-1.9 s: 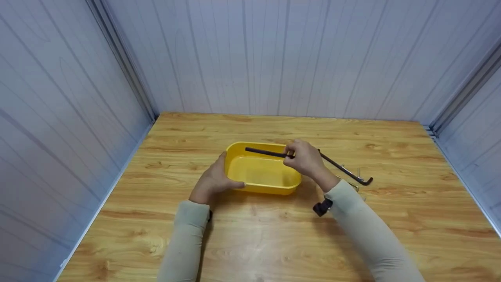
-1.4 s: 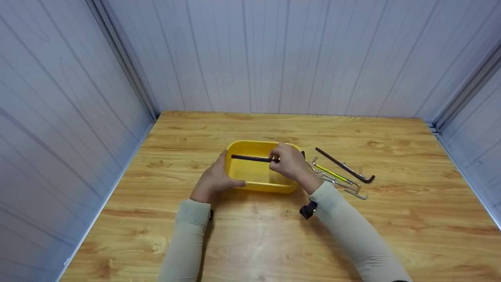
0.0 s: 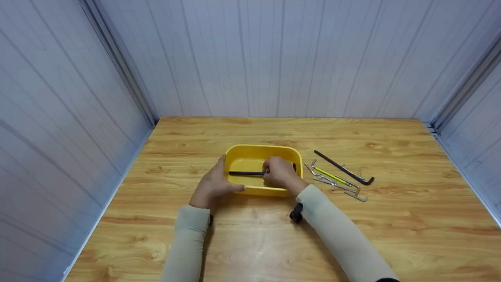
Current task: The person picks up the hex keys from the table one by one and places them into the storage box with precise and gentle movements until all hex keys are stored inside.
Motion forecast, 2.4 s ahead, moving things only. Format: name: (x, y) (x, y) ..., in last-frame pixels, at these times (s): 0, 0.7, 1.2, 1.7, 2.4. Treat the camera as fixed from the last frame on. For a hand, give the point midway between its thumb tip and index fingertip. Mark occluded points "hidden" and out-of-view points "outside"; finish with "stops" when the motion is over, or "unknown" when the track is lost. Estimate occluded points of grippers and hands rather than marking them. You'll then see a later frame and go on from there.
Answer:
right hand: (263, 174) (264, 176) (264, 177) (254, 168) (252, 162)

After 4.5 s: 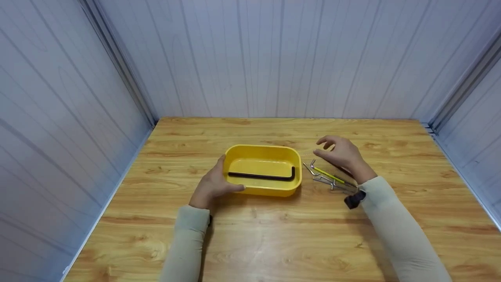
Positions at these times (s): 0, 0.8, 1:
right hand: (312, 147) (340, 155) (344, 156)

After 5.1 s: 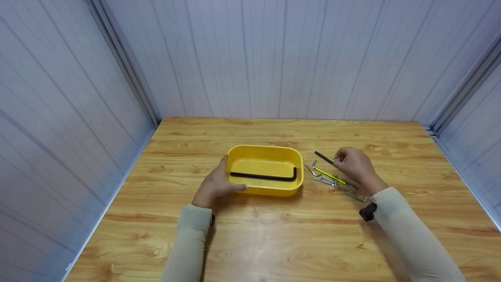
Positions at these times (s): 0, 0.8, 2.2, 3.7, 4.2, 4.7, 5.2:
small silver hex key: (335, 160) (324, 159) (305, 162) (284, 167) (278, 170) (277, 174) (276, 174)
right hand: (333, 160) (321, 162) (303, 162) (282, 168) (275, 171) stops

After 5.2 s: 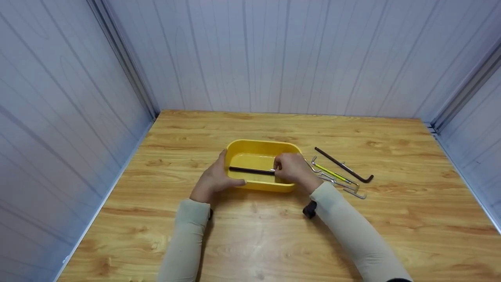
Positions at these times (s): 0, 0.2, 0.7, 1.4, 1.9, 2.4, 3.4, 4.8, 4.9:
right hand: (274, 170) (274, 170) (275, 170) (274, 170) (274, 169) (270, 167) (280, 155) (320, 154) (323, 153)

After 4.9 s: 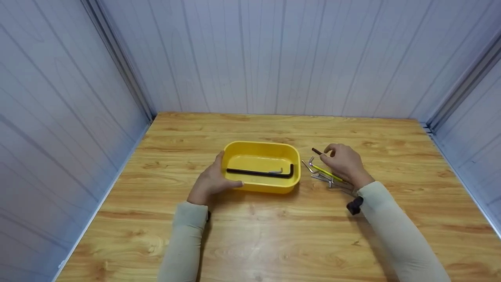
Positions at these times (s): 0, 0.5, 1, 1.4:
right hand: (320, 154) (335, 160) (341, 163) (341, 163)

